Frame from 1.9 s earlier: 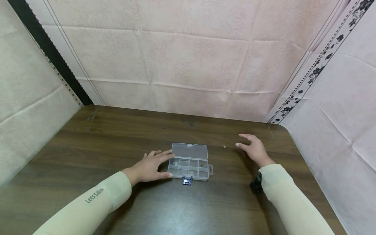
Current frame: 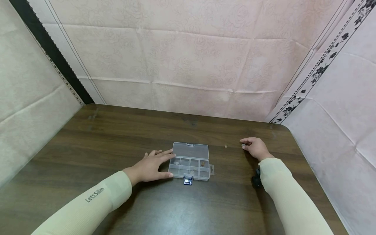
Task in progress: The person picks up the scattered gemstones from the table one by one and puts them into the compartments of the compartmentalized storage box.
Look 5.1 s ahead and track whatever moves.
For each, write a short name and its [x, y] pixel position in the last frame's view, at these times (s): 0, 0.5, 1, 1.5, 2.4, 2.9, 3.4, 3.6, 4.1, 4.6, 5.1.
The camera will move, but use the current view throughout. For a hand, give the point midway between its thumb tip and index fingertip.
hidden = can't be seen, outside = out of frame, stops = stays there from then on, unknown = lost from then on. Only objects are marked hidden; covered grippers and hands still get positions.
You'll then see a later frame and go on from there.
right hand: [240, 144] [240, 145] [240, 145] [240, 140] [230, 135] [222, 136] [213, 142] [208, 145] [200, 151] [194, 157] [188, 165]

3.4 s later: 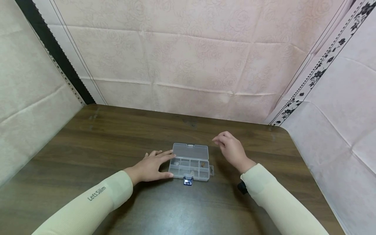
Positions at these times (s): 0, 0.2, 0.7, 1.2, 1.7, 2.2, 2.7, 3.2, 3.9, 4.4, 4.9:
right hand: [213, 142] [209, 146] [201, 151] [194, 158] [188, 165] [184, 169] [181, 171] [182, 165] [199, 154] [209, 146] [217, 141]

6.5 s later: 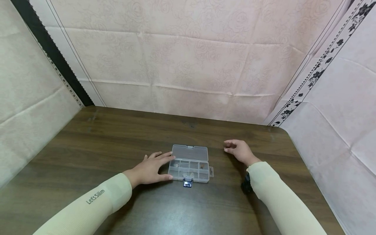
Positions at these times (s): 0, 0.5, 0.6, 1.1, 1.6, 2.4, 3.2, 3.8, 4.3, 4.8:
right hand: [223, 146] [223, 148] [222, 148] [222, 148] [222, 148] [221, 144] [211, 148] [203, 151] [196, 154] [189, 160]

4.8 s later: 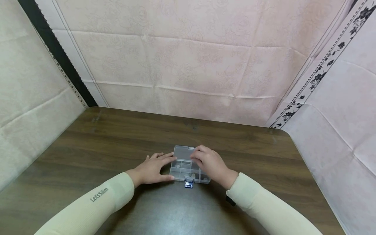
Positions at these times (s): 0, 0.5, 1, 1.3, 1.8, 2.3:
right hand: [190, 160] [183, 164] [177, 168] [174, 170] [172, 172] [173, 168]

